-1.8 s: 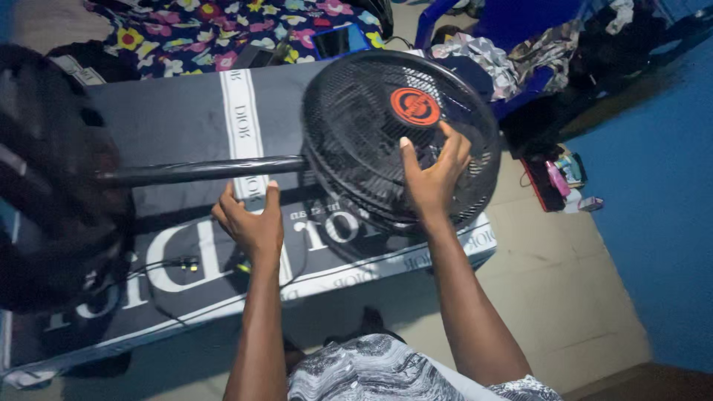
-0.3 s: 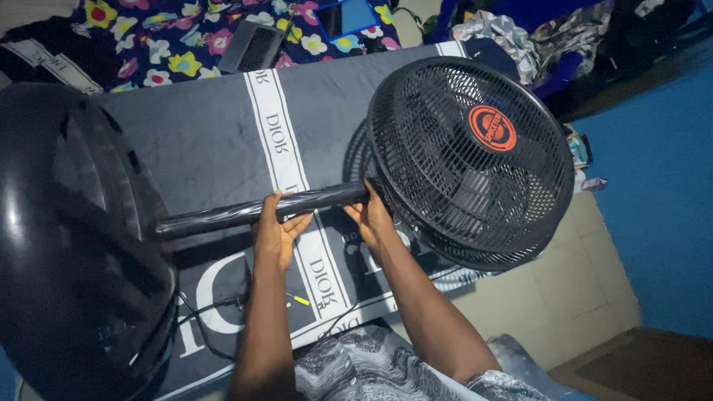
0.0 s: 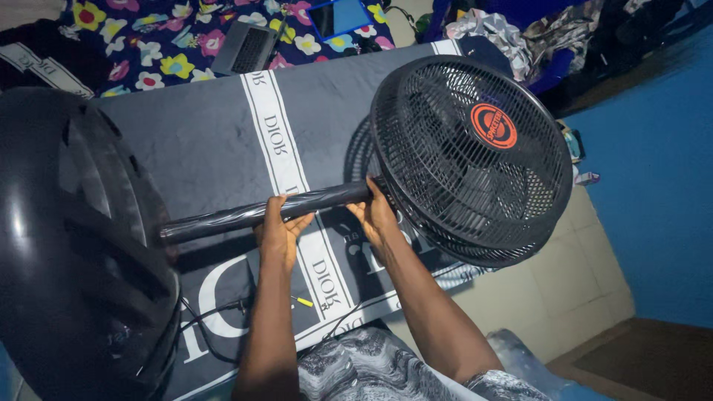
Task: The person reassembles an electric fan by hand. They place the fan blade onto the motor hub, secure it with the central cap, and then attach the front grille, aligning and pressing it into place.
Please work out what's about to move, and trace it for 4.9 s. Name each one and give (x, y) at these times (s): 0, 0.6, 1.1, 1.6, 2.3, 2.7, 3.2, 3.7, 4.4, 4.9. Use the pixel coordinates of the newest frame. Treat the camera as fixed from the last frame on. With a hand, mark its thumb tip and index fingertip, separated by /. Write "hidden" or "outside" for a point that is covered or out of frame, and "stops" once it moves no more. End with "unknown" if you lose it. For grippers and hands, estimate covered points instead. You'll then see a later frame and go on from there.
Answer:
black pedestal fan: (310, 202) (307, 201) (290, 198) (267, 195) (261, 193) (250, 195) (225, 198) (234, 187) stops
black front grille with orange logo: (479, 148) (478, 149) (467, 146) (442, 133) (436, 133) (425, 133) (409, 133) (403, 119) stops
left hand: (282, 195)/(291, 196) (279, 194)/(292, 193) (262, 189)/(275, 189) (233, 189)/(244, 189) (227, 187)/(239, 189) (228, 190)/(232, 196) (211, 207)/(219, 204) (185, 238)/(189, 228) (255, 221)/(257, 210) (337, 197)/(332, 194)
right hand: (370, 179)/(354, 183) (368, 179)/(355, 183) (355, 177)/(346, 174) (332, 172)/(321, 174) (327, 173)/(308, 183) (313, 174)/(295, 183) (280, 186)/(274, 199) (251, 207)/(253, 221) (324, 210)/(316, 215) (441, 209)/(422, 205)

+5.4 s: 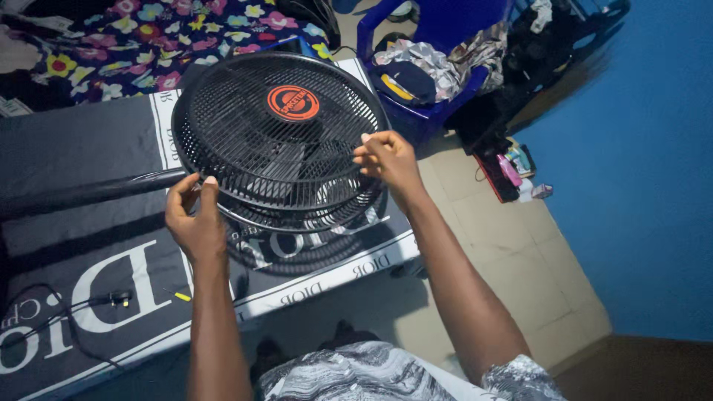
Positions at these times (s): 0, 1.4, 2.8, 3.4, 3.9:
black front grille with orange logo: (285, 123) (274, 121) (288, 93) (295, 86) (291, 93)
left hand: (211, 180)/(200, 176) (196, 163)/(156, 154) (229, 162)/(213, 157) (269, 155)/(225, 161) (237, 154)/(208, 141)
right hand: (366, 137)/(368, 143) (374, 113)/(382, 112) (393, 118)/(389, 128) (373, 143)/(381, 144) (390, 130)/(383, 135)

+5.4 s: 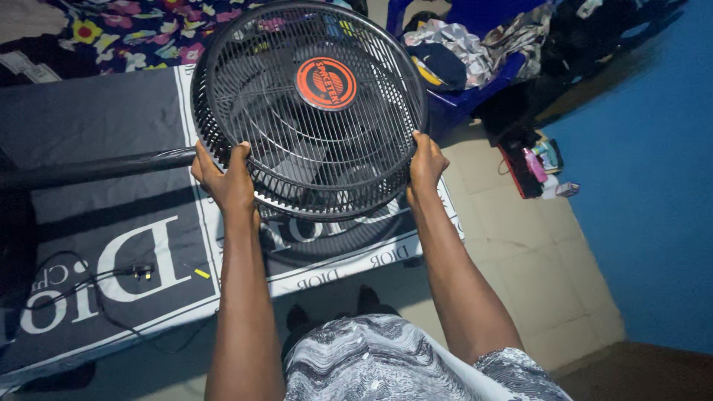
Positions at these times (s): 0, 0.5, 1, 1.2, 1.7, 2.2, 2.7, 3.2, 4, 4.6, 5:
black front grille with orange logo: (314, 100) (312, 106) (310, 111) (308, 113) (307, 117) (302, 120) (280, 116) (272, 115) (280, 108) (275, 112) (268, 113)
left hand: (245, 147)/(200, 142) (244, 156)/(200, 152) (241, 162)/(201, 153) (240, 161)/(199, 152) (237, 163)/(197, 153) (235, 168)/(190, 167) (226, 183)/(176, 182) (208, 182)/(167, 176) (210, 170)/(166, 160) (201, 172)/(161, 161) (194, 176)/(156, 166)
right hand: (422, 137)/(413, 134) (413, 138)/(406, 137) (405, 140)/(401, 148) (404, 141)/(400, 152) (401, 149)/(404, 157) (395, 152)/(401, 165) (379, 130)/(386, 144) (376, 128)/(382, 144) (385, 123)/(389, 128) (378, 131)/(386, 133) (372, 130)/(384, 130)

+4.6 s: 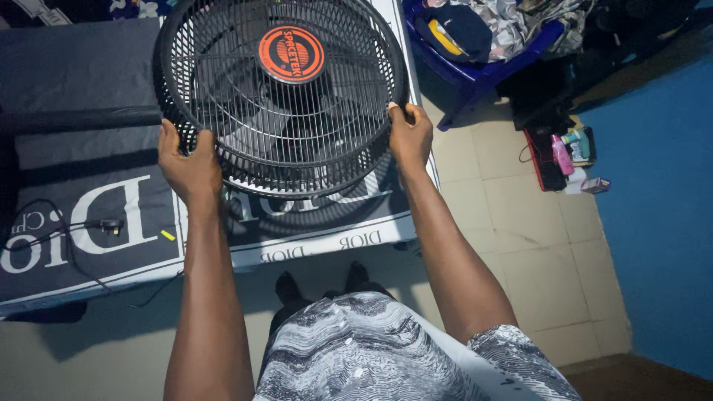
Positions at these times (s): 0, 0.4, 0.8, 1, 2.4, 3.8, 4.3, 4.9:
black front grille with orange logo: (284, 76) (277, 76) (275, 78) (275, 79) (275, 83) (262, 82) (263, 81) (262, 76)
left hand: (204, 133)/(166, 118) (198, 136)/(162, 123) (196, 139)/(159, 125) (196, 138)/(157, 124) (206, 145)/(156, 134) (220, 154)/(168, 161) (215, 155)/(165, 152) (213, 152)/(165, 149)
right hand: (392, 106)/(402, 109) (386, 104)/(400, 106) (383, 105)/(398, 105) (383, 107)/(398, 106) (381, 113)/(397, 113) (364, 111)/(386, 104) (369, 111)/(389, 103) (370, 108)/(390, 97)

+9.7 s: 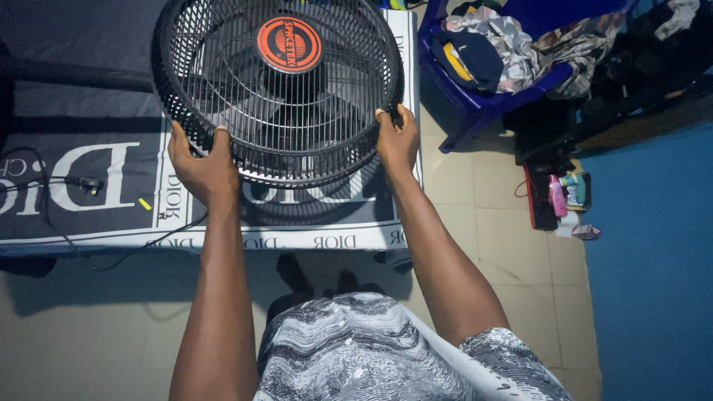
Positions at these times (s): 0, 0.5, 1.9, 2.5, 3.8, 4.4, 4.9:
left hand: (220, 130)/(173, 121) (220, 131)/(174, 122) (221, 135)/(174, 122) (222, 128)/(174, 118) (275, 165)/(244, 185) (283, 179)/(281, 187) (287, 180)/(291, 186)

